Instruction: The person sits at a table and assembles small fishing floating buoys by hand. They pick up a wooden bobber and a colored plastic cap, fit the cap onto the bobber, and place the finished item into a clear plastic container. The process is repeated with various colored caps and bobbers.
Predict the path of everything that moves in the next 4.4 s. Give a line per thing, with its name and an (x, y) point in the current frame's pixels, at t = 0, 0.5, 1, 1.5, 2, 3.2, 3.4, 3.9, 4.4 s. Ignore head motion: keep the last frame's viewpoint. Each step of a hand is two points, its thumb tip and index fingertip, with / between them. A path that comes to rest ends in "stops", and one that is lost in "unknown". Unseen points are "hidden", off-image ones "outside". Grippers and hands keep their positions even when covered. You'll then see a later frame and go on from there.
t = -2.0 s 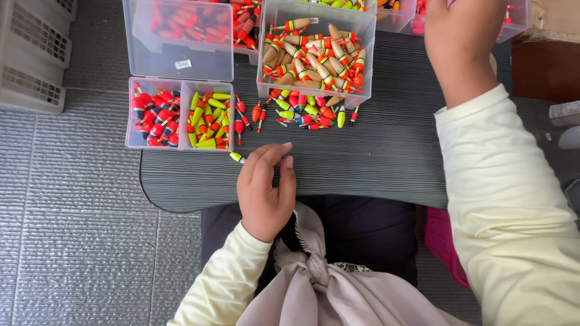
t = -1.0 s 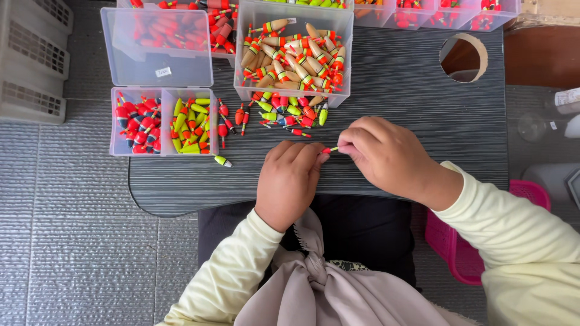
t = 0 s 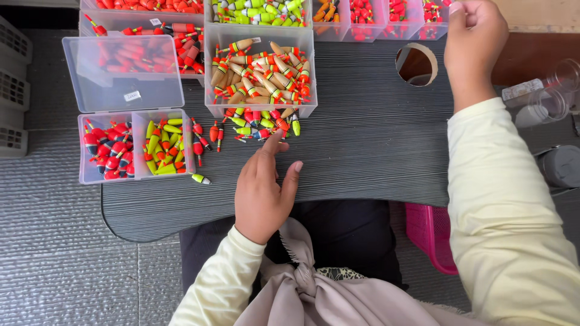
yellow and white float: (295, 127) (296, 140) (296, 152) (278, 160) (280, 158) (282, 158) (281, 158) (304, 18) hidden
left hand: (297, 163)/(278, 136) (274, 162)/(258, 140) (291, 164)/(277, 143) (284, 162)/(277, 157) (287, 163)/(276, 153) (282, 162)/(280, 157) (282, 161)/(278, 156) (267, 158)/(246, 132) (253, 159)/(248, 152)
right hand: (455, 7)/(455, 11) (305, 127)/(298, 126) (301, 156)/(297, 147) (300, 132)/(290, 121) (305, 142)/(306, 139) (290, 148)/(289, 148) (288, 149)/(287, 152) (319, 17)/(328, 33) (283, 146)/(278, 134)

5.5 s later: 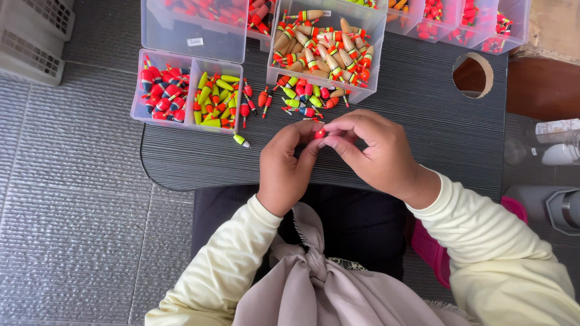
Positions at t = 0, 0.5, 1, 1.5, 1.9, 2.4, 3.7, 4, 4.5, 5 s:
small red float: (320, 133) (320, 142) (375, 84) (502, 8) hidden hidden hidden hidden hidden hidden
red and navy float: (309, 112) (309, 112) (309, 112) (309, 112) (309, 112) (309, 112) (309, 112) (309, 112) (306, 118) (310, 124)
left hand: (323, 139)/(321, 128) (325, 144)/(317, 139) (329, 142)/(320, 122) (325, 136)/(325, 124) (299, 138)/(304, 135) (308, 131)/(311, 125) (305, 129)/(309, 113) (294, 128)/(296, 111) (306, 128)/(300, 111) (312, 128)/(309, 112)
right hand: (328, 135)/(325, 125) (332, 136)/(330, 137) (394, 84)/(391, 83) (517, 16)/(507, 19) (522, 13)/(512, 22) (331, 126)/(330, 121) (543, 23)/(541, 36) (352, 105)/(352, 101) (320, 119)/(323, 110) (325, 124)/(325, 120)

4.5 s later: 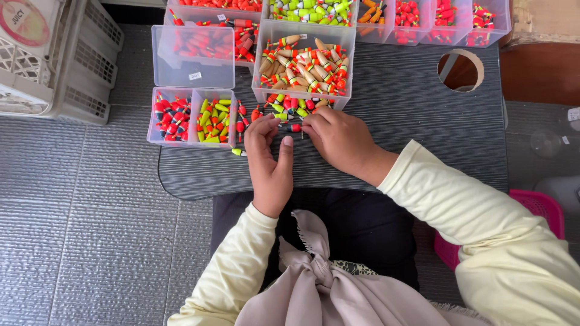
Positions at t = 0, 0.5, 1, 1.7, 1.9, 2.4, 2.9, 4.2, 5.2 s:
red and navy float: (295, 129) (294, 133) (297, 140) (295, 135) (259, 142) hidden hidden hidden hidden
yellow and white float: (238, 152) (238, 152) (238, 152) (238, 152) (238, 152) (238, 152) (246, 150) (289, 138) (335, 41)
left hand: (285, 136)/(278, 122) (293, 136)/(289, 123) (306, 142)/(300, 133) (301, 141)/(294, 128) (264, 145)/(254, 138) (199, 129)/(179, 119) (248, 155)/(236, 158) (289, 140)/(287, 133) (287, 140)/(269, 112)
right hand: (305, 128)/(307, 121) (305, 132)/(305, 129) (306, 133)/(308, 135) (306, 135)/(305, 132) (304, 136)/(301, 131) (306, 133)/(303, 127) (305, 136)/(302, 127) (305, 132)/(298, 132) (346, 49)/(356, 33)

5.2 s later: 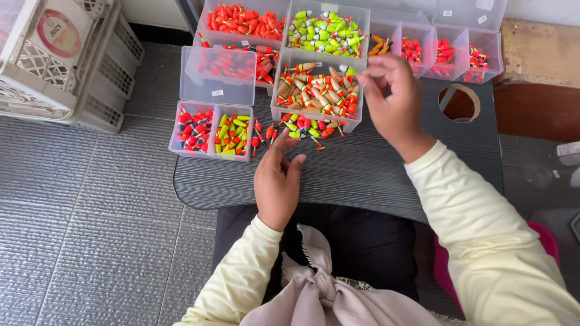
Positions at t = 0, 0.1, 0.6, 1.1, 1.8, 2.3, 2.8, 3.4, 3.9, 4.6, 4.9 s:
yellow and white float: (314, 132) (314, 132) (301, 160) (298, 159) hidden hidden hidden hidden hidden hidden hidden
yellow and white float: hidden hidden hidden hidden (292, 135) (292, 135) (299, 141) (307, 149) (307, 153) (311, 154) (314, 152)
left hand: (301, 158)/(286, 131) (299, 156)/(287, 132) (299, 159)/(297, 157) (300, 159)/(289, 148) (292, 155)/(285, 139) (290, 155)/(284, 139) (300, 144)/(299, 134) (300, 149)/(299, 142) (297, 155)/(296, 149) (304, 156)/(300, 152) (308, 156)/(302, 152)
right hand: (361, 80)/(370, 67) (341, 108)/(347, 95) (308, 158)/(305, 154) (306, 162)/(300, 151) (370, 43)/(372, 27) (322, 153)/(323, 149) (324, 151)/(322, 143) (327, 153)/(325, 149) (324, 153)/(324, 152) (321, 149)/(324, 150) (323, 148)/(326, 149)

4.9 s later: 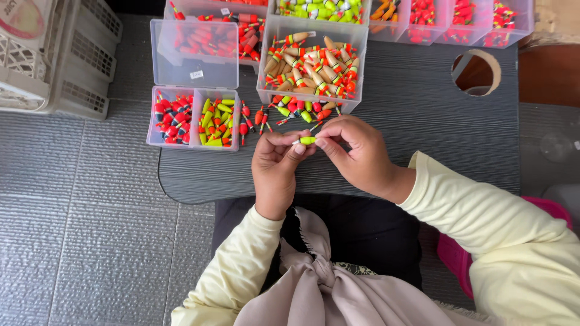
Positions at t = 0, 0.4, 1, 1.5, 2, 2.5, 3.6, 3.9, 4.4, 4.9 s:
yellow and white float: (306, 140) (351, 4) hidden hidden hidden hidden hidden hidden hidden hidden
yellow and white float: (306, 116) (306, 116) (307, 116) (294, 136) (296, 136) (298, 140) (354, 17) hidden hidden hidden
thin float stem: (316, 126) (316, 126) (317, 126) (317, 127) (314, 133) (308, 139) hidden hidden hidden hidden
orange float: (324, 114) (324, 114) (324, 114) (324, 114) (324, 114) (324, 114) (324, 114) (324, 114) (316, 127) (308, 140)
left hand: (301, 144)/(294, 138) (279, 134)/(275, 126) (280, 134)/(279, 125) (294, 137)/(297, 128) (294, 140)/(296, 129) (294, 140)/(301, 136) (291, 137)/(274, 113) (277, 137)/(268, 117) (299, 140)/(300, 127) (312, 144)/(305, 129)
right hand: (317, 136)/(319, 137) (369, 3)/(366, 2) (309, 121)/(314, 112) (318, 133)/(314, 123) (319, 133)/(321, 128) (314, 138)/(313, 132) (368, 29)/(368, 20) (342, 52)/(340, 55) (325, 129)/(326, 118) (315, 141)/(311, 132)

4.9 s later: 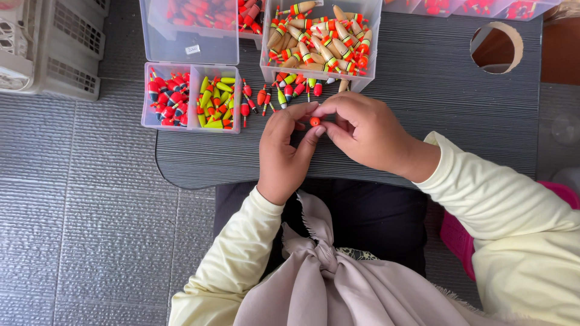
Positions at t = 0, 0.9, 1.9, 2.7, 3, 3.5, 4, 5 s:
orange float: (314, 121) (307, 115) (311, 123) (304, 107) outside hidden hidden hidden
yellow and white float: (282, 98) (282, 98) (282, 98) (282, 98) (282, 98) (282, 98) (282, 98) (316, 106)
left hand: (320, 125)/(313, 109) (306, 117)/(309, 107) (319, 121)/(313, 123) (302, 120)/(278, 92) (286, 121)/(280, 103) (264, 161)/(271, 162) (269, 128)/(273, 129) (310, 104)/(314, 98)
right hand: (323, 122)/(319, 112) (326, 112)/(326, 109) (320, 119)/(320, 117) (325, 107)/(321, 105) outside (280, 104)/(275, 99) (298, 114)/(304, 109) (328, 117)/(326, 101)

